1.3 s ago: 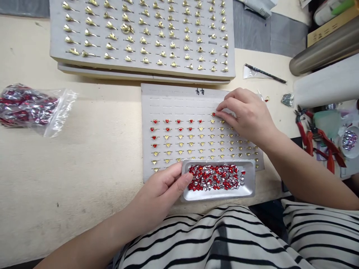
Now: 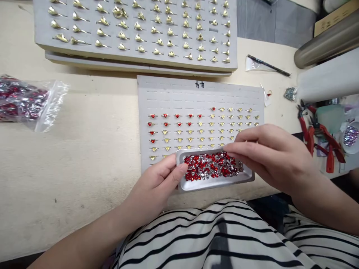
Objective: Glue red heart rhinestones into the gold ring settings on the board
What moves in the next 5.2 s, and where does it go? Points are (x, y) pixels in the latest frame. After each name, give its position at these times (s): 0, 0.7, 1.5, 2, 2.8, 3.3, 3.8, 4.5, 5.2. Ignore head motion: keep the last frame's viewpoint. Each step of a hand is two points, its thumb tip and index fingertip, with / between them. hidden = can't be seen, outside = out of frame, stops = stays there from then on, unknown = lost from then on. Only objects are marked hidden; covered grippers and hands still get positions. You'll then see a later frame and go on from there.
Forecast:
red heart rhinestone: hidden (219, 161) (239, 153) (242, 152) (242, 151) (241, 145) (242, 144) (243, 145) (239, 108)
left hand: (190, 162)/(198, 164) (190, 161)/(198, 156) (189, 164)/(198, 158) (190, 164)/(198, 156) (190, 165)/(198, 159) (191, 164)/(199, 157) (190, 163)/(198, 157) (190, 164)/(196, 158) (190, 165)/(198, 162)
right hand: (237, 153)/(227, 153) (223, 165)/(221, 163) (239, 154)/(238, 154) (239, 151)/(232, 145) (240, 153)/(239, 150) (240, 148)/(235, 140) (240, 148)/(237, 140) (241, 146)/(242, 143) (237, 110)/(238, 108)

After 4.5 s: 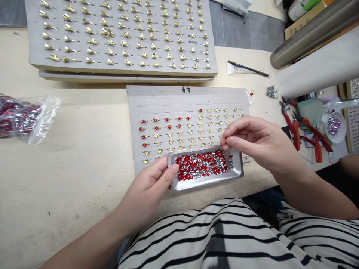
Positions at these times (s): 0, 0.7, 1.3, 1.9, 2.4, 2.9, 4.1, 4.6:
red heart rhinestone: (225, 140) (221, 107) (219, 115) (222, 119) (221, 117) (213, 108) (209, 110) (208, 110)
left hand: (180, 162)/(187, 158) (180, 164)/(189, 161) (181, 160)/(188, 159) (179, 162)/(187, 157) (180, 162)/(188, 159) (181, 160)/(188, 164) (179, 163)/(184, 173) (181, 161)/(189, 167)
right hand: (224, 141)/(225, 138) (219, 110)/(221, 107) (220, 121)/(217, 114) (221, 124)/(220, 121) (223, 121)/(219, 120) (217, 110)/(211, 109) stops

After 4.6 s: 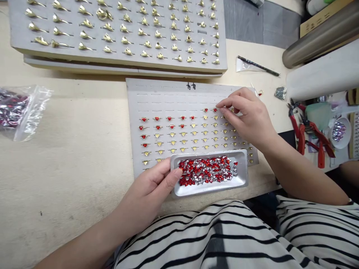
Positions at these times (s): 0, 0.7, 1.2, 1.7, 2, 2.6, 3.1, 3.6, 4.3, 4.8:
red heart rhinestone: hidden hidden (212, 155) (228, 145) (223, 130) (223, 129) (221, 129) (220, 130) (213, 118) (207, 116)
left hand: (184, 165)/(191, 170) (182, 165)/(192, 162) (184, 164)/(193, 157) (182, 168)/(191, 168) (183, 167)/(191, 174) (185, 168)/(191, 175) (185, 167)/(192, 173) (184, 167)/(189, 178) (185, 167)/(189, 177) (183, 167)/(182, 184)
right hand: (223, 109)/(215, 109) (230, 150)/(224, 145) (220, 158)/(212, 155) (234, 148)/(231, 146) (227, 133)/(220, 129) (225, 131)/(221, 131) (223, 130)/(219, 129) (221, 131)/(222, 129) (214, 120)/(214, 119) (211, 118)/(204, 116)

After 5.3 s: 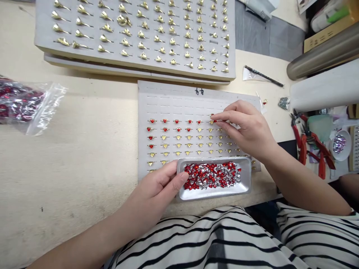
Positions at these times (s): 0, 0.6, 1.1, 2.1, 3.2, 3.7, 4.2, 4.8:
left hand: (188, 172)/(177, 192) (190, 170)/(189, 185) (189, 171)/(185, 188) (188, 171)/(176, 190) (188, 170)/(180, 189) (189, 172)/(184, 190) (188, 173)/(191, 184) (187, 171)/(184, 189)
right hand: (218, 122)/(210, 119) (218, 126)/(218, 123) (219, 125)/(214, 123) (215, 125)/(212, 124) (214, 125)/(215, 123) (216, 120)/(217, 121) stops

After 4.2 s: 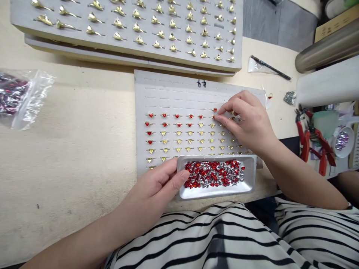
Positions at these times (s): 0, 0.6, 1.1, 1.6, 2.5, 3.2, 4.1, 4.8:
red heart rhinestone: hidden hidden hidden hidden hidden (215, 160) (238, 145) (234, 143)
left hand: (190, 170)/(192, 182) (188, 169)/(185, 187) (191, 168)/(186, 186) (188, 169)/(195, 175) (189, 168)/(198, 163) (191, 166)/(200, 161) (192, 170)/(199, 171) (193, 171)/(194, 181)
right hand: (218, 116)/(219, 115) (218, 116)/(220, 115) (220, 114)/(221, 114) (227, 112)/(226, 114) (225, 166)/(221, 167) (221, 162)/(218, 162) (237, 150)/(235, 144) (234, 145)/(232, 141)

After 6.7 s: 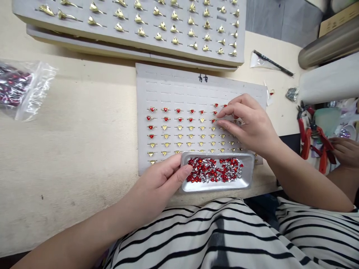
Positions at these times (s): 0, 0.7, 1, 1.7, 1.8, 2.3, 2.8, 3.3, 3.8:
red heart rhinestone: hidden hidden hidden hidden hidden hidden hidden (217, 155) (236, 157)
left hand: (192, 163)/(185, 181) (191, 163)/(184, 182) (192, 164)/(180, 182) (191, 164)/(180, 182) (191, 164)/(181, 182) (193, 164)/(184, 183) (193, 164)/(198, 165) (194, 160)/(200, 159) (194, 162)/(199, 160)
right hand: (219, 122)/(216, 119) (218, 125)/(209, 125) (224, 121)/(211, 122) (228, 119)/(215, 122) (228, 118)/(216, 124) (231, 118)/(218, 121) (228, 163)/(223, 158) (222, 159)/(223, 158) (235, 159)/(239, 160)

